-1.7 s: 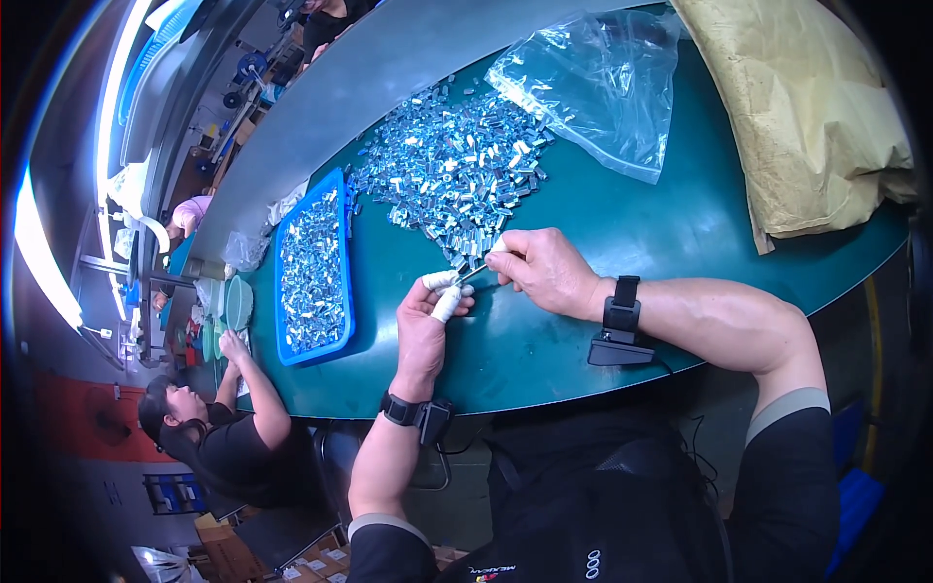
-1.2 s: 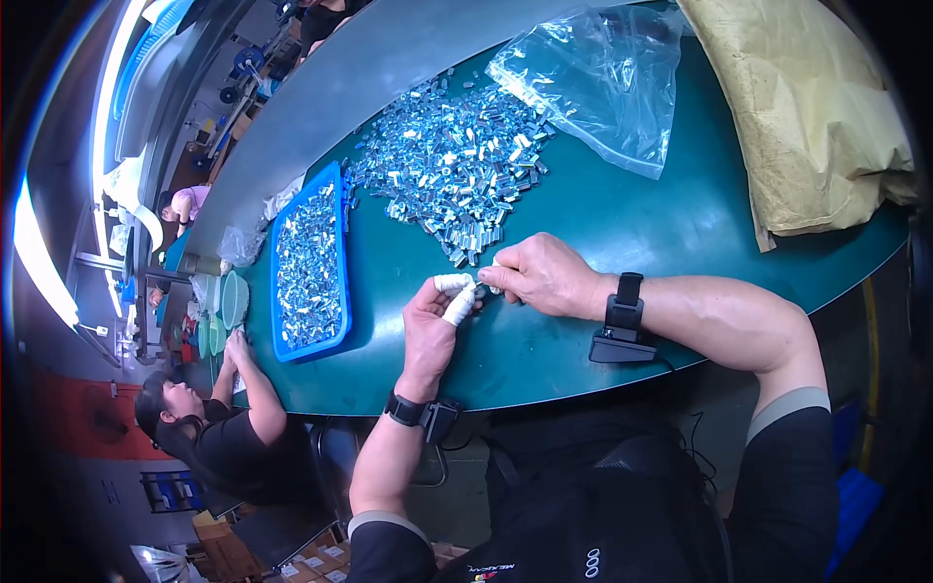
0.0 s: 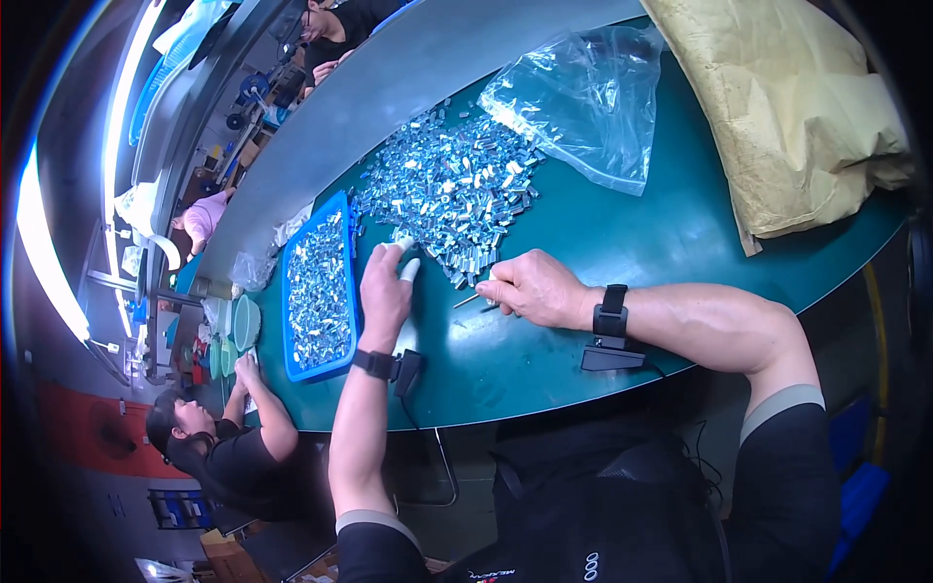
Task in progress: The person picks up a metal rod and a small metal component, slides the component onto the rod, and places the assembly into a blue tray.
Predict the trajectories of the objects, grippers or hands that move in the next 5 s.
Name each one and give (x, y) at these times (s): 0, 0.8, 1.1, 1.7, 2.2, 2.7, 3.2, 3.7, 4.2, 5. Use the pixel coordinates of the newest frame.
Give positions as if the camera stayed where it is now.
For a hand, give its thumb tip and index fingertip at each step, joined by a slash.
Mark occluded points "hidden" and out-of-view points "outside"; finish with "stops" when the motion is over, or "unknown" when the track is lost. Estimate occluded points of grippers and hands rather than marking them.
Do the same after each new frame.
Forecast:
thin metal rod: (466, 300) (477, 292) (487, 293) (500, 307) (505, 302) (495, 284) (492, 272) (496, 255) (496, 245) (492, 247)
small metal component: hidden (465, 299) (482, 301) (480, 311) (486, 305) (490, 288) (487, 274) (483, 263) hidden hidden
left hand: (412, 261)/(408, 243) (467, 308)/(461, 295) (480, 311)/(474, 299) (491, 317)/(488, 302) (489, 313)/(485, 300) (487, 296)/(485, 286) (486, 280)/(482, 273) (482, 271)/(478, 265) (347, 251)/(342, 240) (441, 283)/(434, 269)
right hand: (480, 286)/(504, 303) (493, 285)/(506, 292) (501, 282)/(510, 292) (510, 308)/(525, 309) (513, 298)/(526, 301) (501, 279)/(513, 287) (497, 268)/(512, 276) (500, 244)/(518, 259) (505, 223)/(519, 243) (504, 228)/(518, 248)

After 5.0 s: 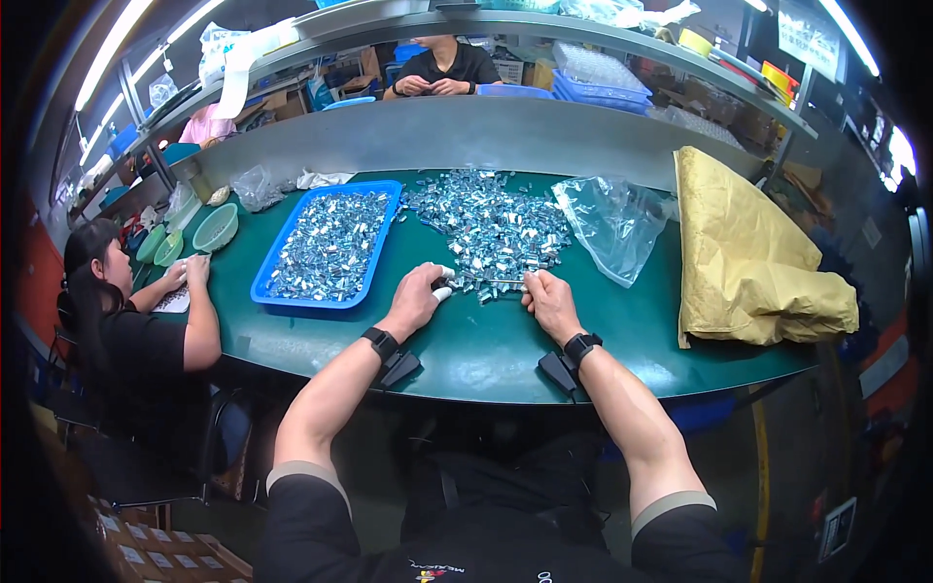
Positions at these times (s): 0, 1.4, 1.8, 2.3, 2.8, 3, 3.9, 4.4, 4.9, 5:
thin metal rod: (509, 283) (498, 300) (489, 305) (487, 291) (483, 299) (480, 302) (483, 307) (481, 316) (481, 303) (480, 303)
small metal component: hidden hidden hidden hidden (452, 305) (460, 306) (471, 311) (475, 318) hidden hidden
left hand: (449, 292)/(450, 279) (483, 312)/(483, 304) (478, 312)/(479, 304) (364, 253)/(360, 241) (445, 311)/(446, 298) (458, 312)/(455, 303) (467, 317)/(466, 308) (474, 325)/(472, 315) (387, 271)/(387, 261) (355, 251)/(352, 241)
right hand: (526, 274)/(526, 293) (511, 293)/(513, 304) (497, 301)/(504, 318) (502, 284)/(506, 305) (499, 292)/(506, 310) (494, 296)/(502, 312) (496, 307)/(504, 308) (487, 311)/(502, 322) (500, 294)/(505, 313) (497, 292)/(503, 312)

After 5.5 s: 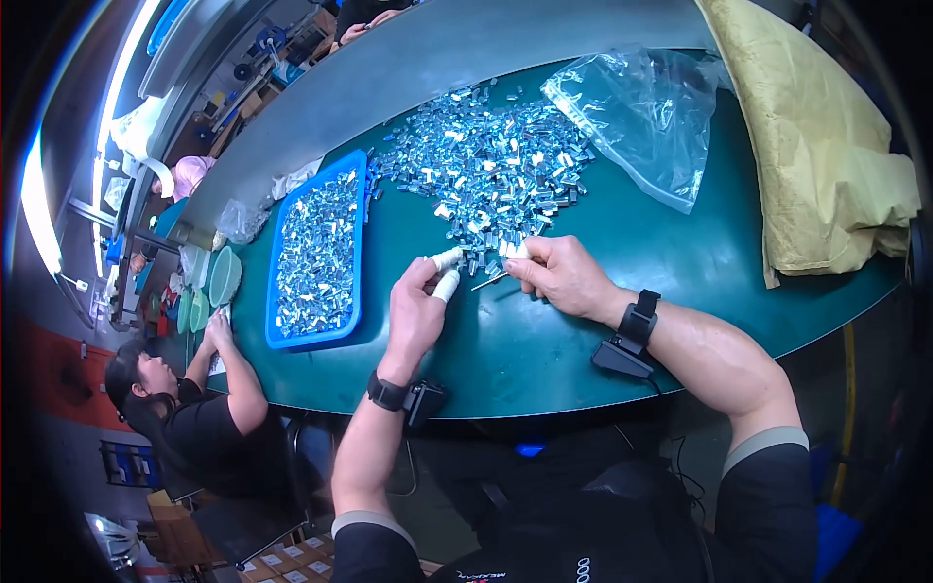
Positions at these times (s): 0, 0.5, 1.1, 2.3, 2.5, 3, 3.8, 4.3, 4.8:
thin metal rod: (488, 281) (498, 267) (507, 264) (501, 262) (503, 260) (502, 263) (509, 274) (502, 275) (488, 257)
left hand: (456, 275)/(456, 265) (467, 272)/(465, 260) (490, 282)/(490, 268) (365, 258)/(360, 247) (400, 256)/(393, 241) (451, 263)/(443, 248) (490, 295)/(493, 278) (488, 283)/(489, 269) (323, 253)/(317, 239)
right hand: (508, 264)/(522, 281) (517, 250)/(528, 270) (525, 249)/(530, 262) (524, 241)/(535, 267) (521, 239)/(534, 264) (520, 245)/(532, 269) (521, 257)/(529, 268) (509, 271)/(530, 291) (512, 250)/(528, 280)

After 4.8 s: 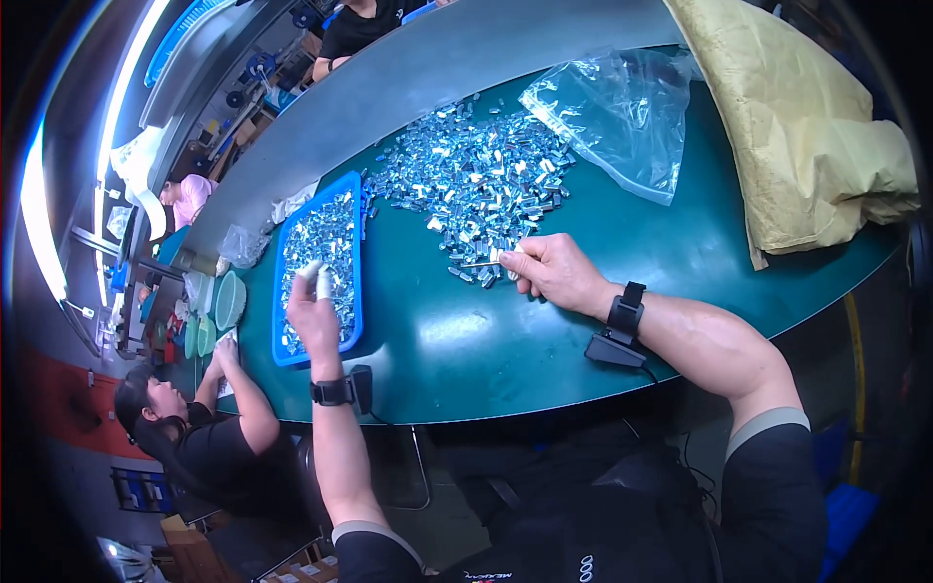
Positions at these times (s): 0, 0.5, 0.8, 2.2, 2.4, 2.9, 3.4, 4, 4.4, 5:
thin metal rod: (480, 264) (484, 270) (487, 274) (490, 264) (488, 261) (487, 263) (491, 270) (495, 291) (494, 285) (486, 261)
small metal component: hidden hidden (459, 279) (435, 281) hidden hidden hidden hidden hidden hidden
small metal component: hidden hidden hidden hidden hidden (471, 280) (472, 282) (489, 295) (487, 292) hidden
left hand: (324, 271)/(318, 258) (453, 285)/(451, 268) (453, 287)/(449, 275) (431, 287)/(428, 279) (330, 282)/(324, 272) (472, 293)/(465, 280) (467, 297)/(467, 274) (487, 307)/(490, 288) (484, 303)/(487, 286) (389, 269)/(384, 246)
right hand: (502, 255)/(519, 283) (501, 263)/(518, 278) (504, 266)/(516, 276) (508, 253)/(522, 278) (504, 249)/(517, 273) (505, 250)/(520, 273) (507, 258)/(520, 276) (502, 286)/(516, 298) (496, 281)/(518, 295) (504, 249)/(518, 274)

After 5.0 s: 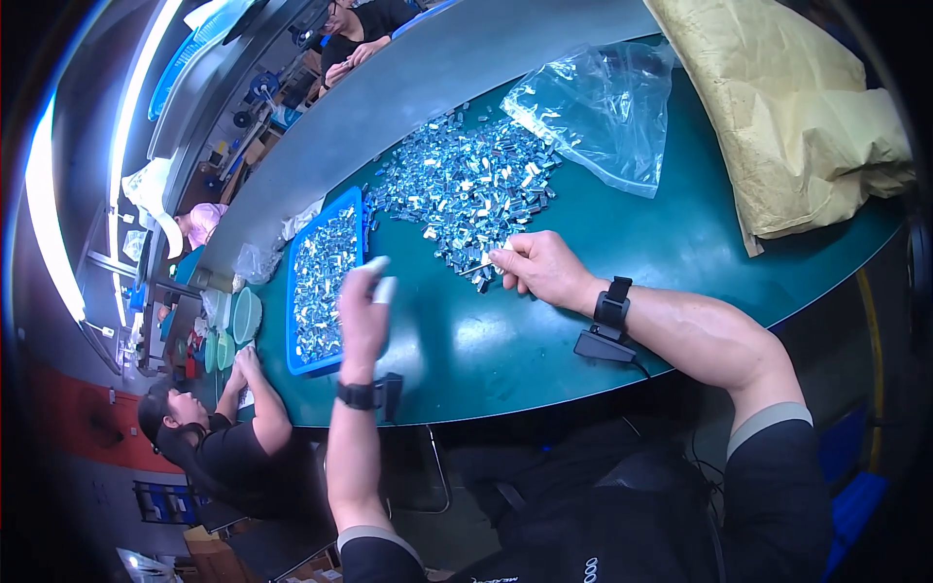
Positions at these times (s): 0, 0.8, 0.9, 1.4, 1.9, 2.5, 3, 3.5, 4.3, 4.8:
thin metal rod: (475, 268) (479, 280) (484, 281) (487, 288) (489, 289) (479, 264) (478, 266) (480, 272) (486, 285) (491, 297)
small metal component: hidden (466, 285) (474, 287) (480, 295) (488, 294) hidden hidden hidden hidden hidden
small metal component: hidden hidden hidden hidden hidden hidden hidden (458, 296) (479, 294) (490, 302)
left hand: (388, 281)/(381, 260) (465, 294)/(459, 281) (473, 297)/(468, 285) (481, 304)/(477, 292) (485, 303)/(482, 291) (328, 297)/(319, 286) (445, 290)/(442, 267) (460, 308)/(455, 290) (480, 303)/(473, 295) (497, 311)/(488, 303)
right hand: (492, 255)/(508, 279) (493, 272)/(507, 280) (494, 272)/(508, 280) (496, 279)/(514, 292) (490, 283)/(513, 297) (495, 244)/(509, 269) (494, 246)/(510, 273) (495, 253)/(515, 278) (495, 277)/(505, 281) (494, 294)/(509, 298)

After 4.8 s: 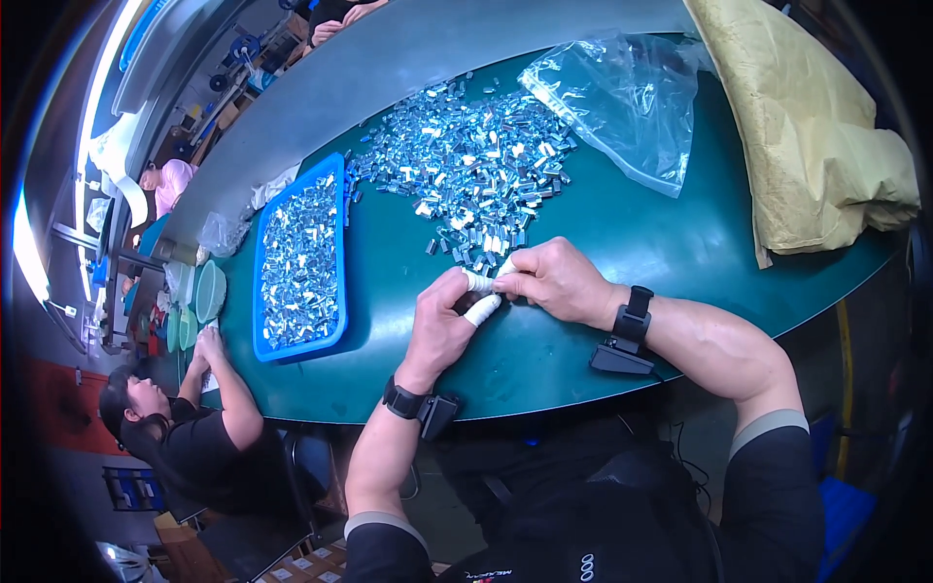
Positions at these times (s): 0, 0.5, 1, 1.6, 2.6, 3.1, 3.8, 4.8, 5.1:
thin metal rod: (494, 286) (489, 280) (487, 263) (487, 256) (508, 252) (509, 261) (514, 261) (495, 245) (491, 250)
small metal component: hidden hidden hidden (460, 246) (491, 258) (499, 261) (505, 264) hidden hidden
left hand: (497, 301)/(488, 291) (491, 299)/(481, 291) (359, 255)/(348, 238) (457, 252)/(458, 244) (486, 262)/(488, 253) (497, 264)/(498, 254) (506, 268)/(508, 259) (435, 260)/(435, 237) (439, 259)/(436, 245)
right hand: (498, 282)/(512, 288) (491, 270)/(512, 281) (496, 242)/(520, 263) (507, 246)/(516, 258) (521, 239)/(527, 256) (515, 262)/(523, 274) (519, 255)/(531, 272) (515, 227)/(529, 257) (509, 233)/(524, 262)

